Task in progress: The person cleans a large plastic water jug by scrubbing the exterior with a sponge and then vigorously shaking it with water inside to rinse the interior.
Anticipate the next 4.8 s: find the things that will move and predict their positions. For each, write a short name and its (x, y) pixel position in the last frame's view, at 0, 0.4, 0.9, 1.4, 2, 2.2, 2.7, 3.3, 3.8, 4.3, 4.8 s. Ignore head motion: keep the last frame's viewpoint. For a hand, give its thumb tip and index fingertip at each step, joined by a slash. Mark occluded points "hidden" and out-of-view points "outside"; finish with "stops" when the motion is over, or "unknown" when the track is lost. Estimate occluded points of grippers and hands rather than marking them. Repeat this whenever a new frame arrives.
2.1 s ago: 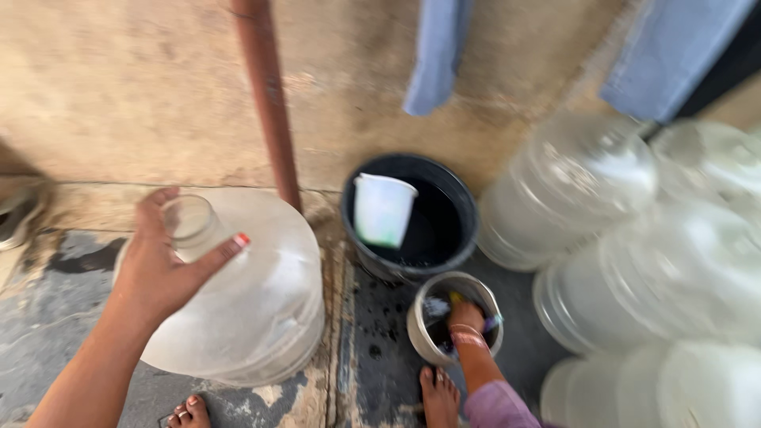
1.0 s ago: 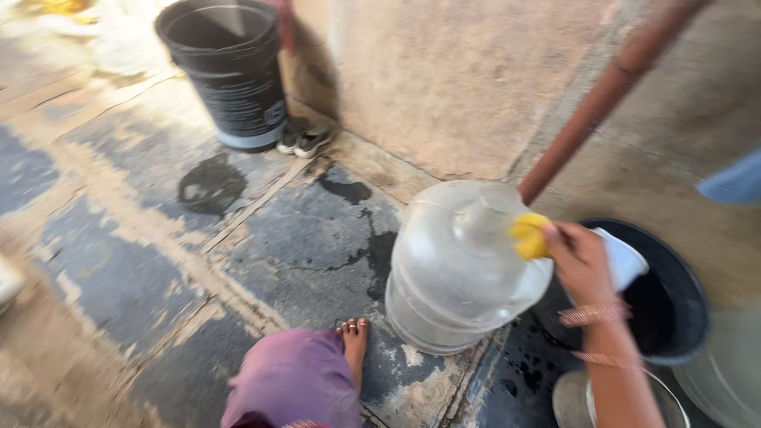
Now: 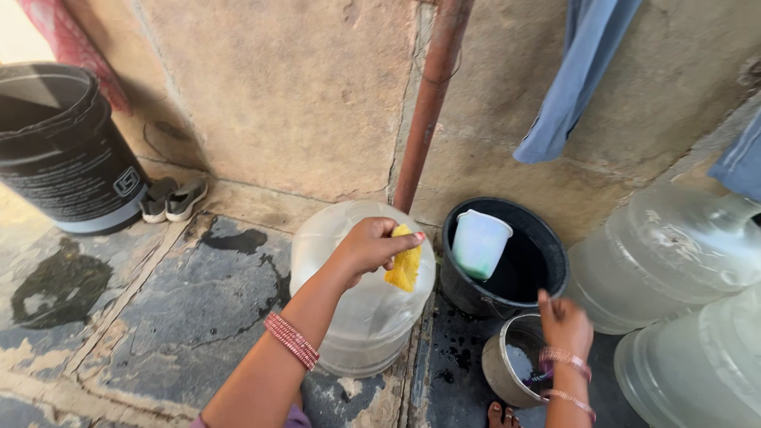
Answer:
yellow sponge: (404, 259) (424, 252) (416, 269) (408, 257) (390, 219) (390, 243) (422, 272) (420, 295) (419, 302) (392, 258) (414, 307)
left hand: (422, 241)/(408, 252) (423, 237)/(428, 248) (407, 240)/(397, 248) (380, 230)/(366, 200) (384, 226)/(368, 206) (392, 226)/(368, 205) (391, 225)/(369, 208) (384, 211)/(355, 201) (387, 204)/(359, 199) (406, 212)/(379, 204) (357, 200)/(339, 200)
right hand: (536, 294)/(542, 309) (460, 257)/(440, 261) (435, 244)/(431, 250) (415, 257)/(433, 232) (398, 216)/(391, 207) (390, 266)/(387, 235) (435, 289)/(433, 261) (410, 313)/(428, 289) (414, 318)/(427, 294) (366, 286)/(389, 251) (400, 345)/(422, 301)

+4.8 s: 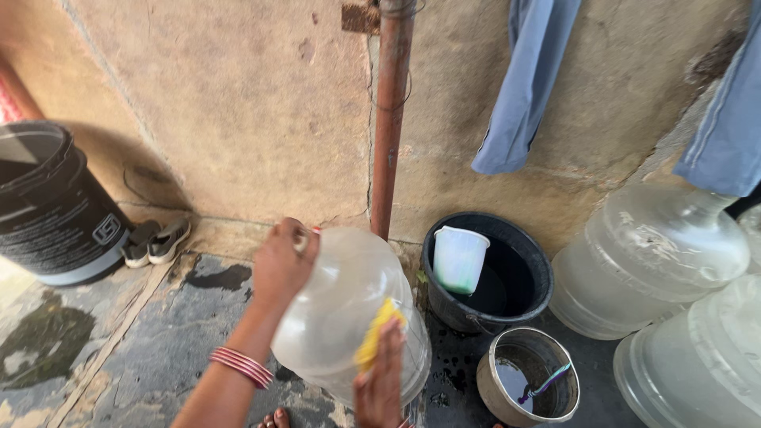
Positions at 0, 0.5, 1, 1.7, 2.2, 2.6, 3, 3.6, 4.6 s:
large clear plastic water jug: (348, 319) (317, 334) (309, 332) (310, 318) (318, 316) (320, 308) (317, 308) (314, 305) (308, 318)
yellow sponge: (379, 333) (376, 300) (339, 268) (341, 298) (352, 300) (360, 302) (344, 299) (404, 327) (414, 365)
left hand: (317, 229)/(300, 230) (255, 263)/(245, 257) (240, 269)/(232, 264) (230, 263)/(217, 258) (243, 258)/(229, 256) (241, 254)/(223, 256) (249, 256)/(236, 255) (246, 259)/(231, 257) (226, 271)/(214, 266)
right hand: (366, 373)/(388, 326) (382, 314)/(379, 294) (348, 298)/(344, 267) (329, 329)/(341, 294) (429, 352)/(410, 349) (360, 335)/(362, 303) (334, 317)/(351, 285) (402, 340)/(410, 318) (451, 351)/(409, 348)

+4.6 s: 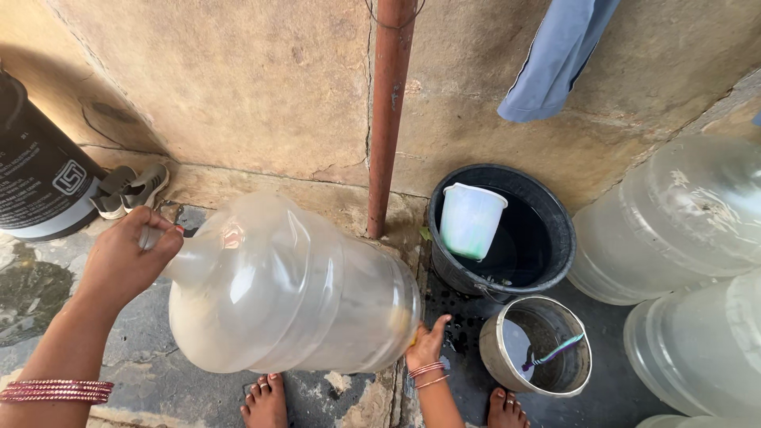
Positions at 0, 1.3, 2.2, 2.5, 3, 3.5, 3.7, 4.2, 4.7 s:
large clear plastic water jug: (289, 288) (298, 286) (282, 279) (281, 281) (272, 290) (284, 284) (286, 283) (294, 265) (279, 282)
yellow sponge: (410, 329) (297, 329) (302, 244) (266, 284) (230, 219) (274, 301) (393, 299) (342, 290) (406, 327)
left hand: (178, 237)/(164, 230) (191, 227)/(170, 225) (193, 226)/(166, 218) (196, 222)/(167, 216) (197, 218)/(168, 219) (210, 234)/(184, 224) (204, 238)/(179, 227) (209, 229)/(180, 221) (188, 234)/(161, 228)
right hand: (452, 317)/(406, 310) (293, 375)/(308, 324) (291, 297)/(307, 245) (243, 368)/(255, 292) (197, 292)/(215, 222) (252, 367)/(259, 311) (375, 320)/(403, 287) (331, 346)/(351, 294) (448, 319)/(403, 311)

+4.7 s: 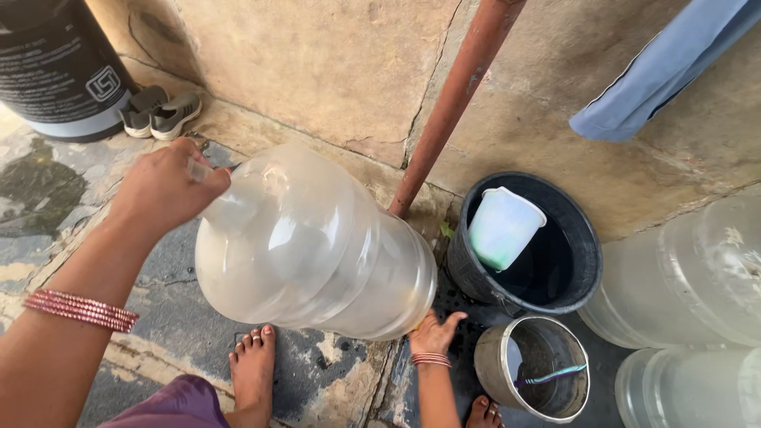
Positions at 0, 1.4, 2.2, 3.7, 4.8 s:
large clear plastic water jug: (312, 246) (354, 259) (360, 252) (335, 235) (325, 252)
yellow sponge: (419, 314) (404, 227) (312, 306) (397, 263) (437, 275)
left hand: (226, 176)/(197, 164) (291, 168)/(269, 156) (318, 158)/(294, 146) (271, 153)/(248, 145) (246, 176)/(232, 169)
right hand: (465, 315)/(417, 297) (378, 290)/(406, 229) (265, 380)/(288, 306) (374, 319)/(401, 260) (447, 271)/(440, 265)

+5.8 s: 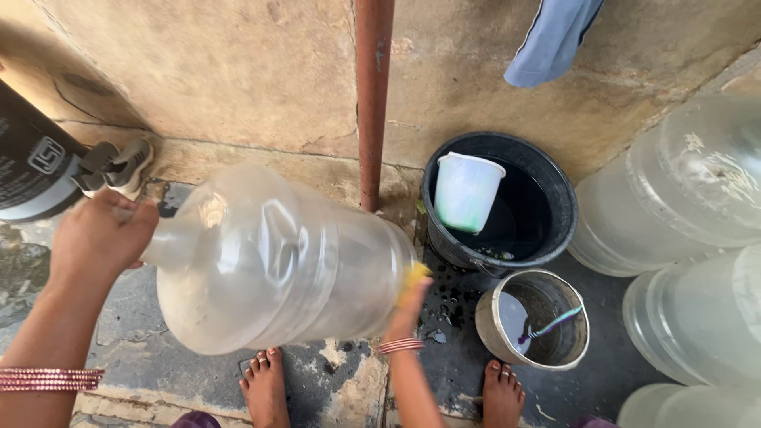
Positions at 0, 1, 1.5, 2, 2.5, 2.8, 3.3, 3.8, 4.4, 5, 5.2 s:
large clear plastic water jug: (279, 262) (280, 255) (273, 257) (270, 270) (295, 263) (294, 265) (306, 269) (283, 256) (284, 247) (271, 237) (276, 245)
yellow sponge: (414, 279) (316, 190) (300, 225) (289, 232) (267, 301) (317, 214) (292, 295) (315, 261) (340, 262) (299, 231) (370, 259)
left hand: (154, 207)/(134, 215) (204, 208)/(166, 194) (176, 210)/(145, 202) (182, 214)/(154, 206) (243, 195)/(215, 183) (250, 188)/(223, 179) (262, 202)/(236, 183) (304, 240)/(258, 169) (192, 141)/(157, 147) (223, 156)/(190, 119) (207, 182)/(174, 140)
right hand: (426, 279)/(413, 263) (335, 206)/(321, 171) (305, 266)/(317, 206) (270, 297)/(296, 209) (254, 349)/(235, 294) (268, 278)/(288, 214) (239, 369)/(265, 297) (280, 320)/(299, 258) (325, 273)/(354, 229) (280, 278)/(318, 223) (351, 279)/(376, 247)

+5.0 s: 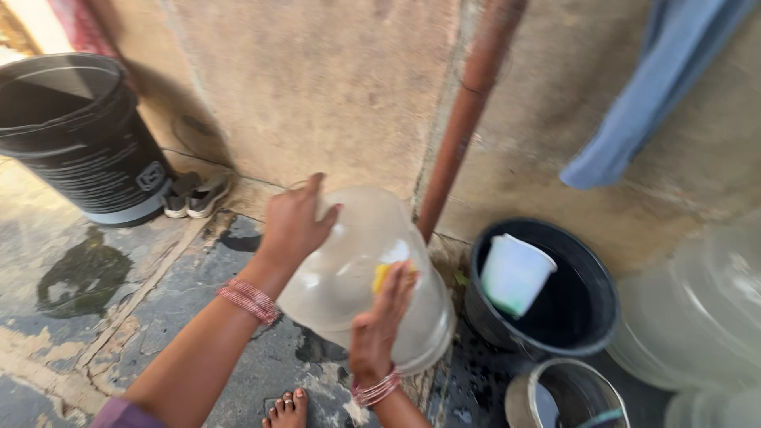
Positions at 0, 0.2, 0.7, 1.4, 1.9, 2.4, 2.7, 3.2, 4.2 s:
large clear plastic water jug: (365, 279) (370, 287) (372, 280) (372, 311) (366, 311) (364, 314) (373, 313) (402, 333) (374, 337)
yellow sponge: (391, 278) (430, 314) (405, 304) (474, 358) (402, 321) (453, 353) (476, 367) (418, 285) (421, 281)
left hand: (338, 209)/(319, 177) (329, 228)/(315, 193) (315, 232)/(300, 227) (310, 249)/(286, 242) (292, 249)/(273, 248) (291, 252)/(273, 249) (305, 244)/(286, 243) (348, 286)/(354, 261) (372, 279)/(349, 231)
right hand: (372, 315)/(406, 275) (412, 329)/(434, 303) (394, 338)/(413, 296) (497, 355)/(454, 340) (395, 358)/(413, 312) (499, 359)/(453, 357) (480, 377)/(469, 365) (361, 339)/(412, 276) (388, 340)/(418, 277)

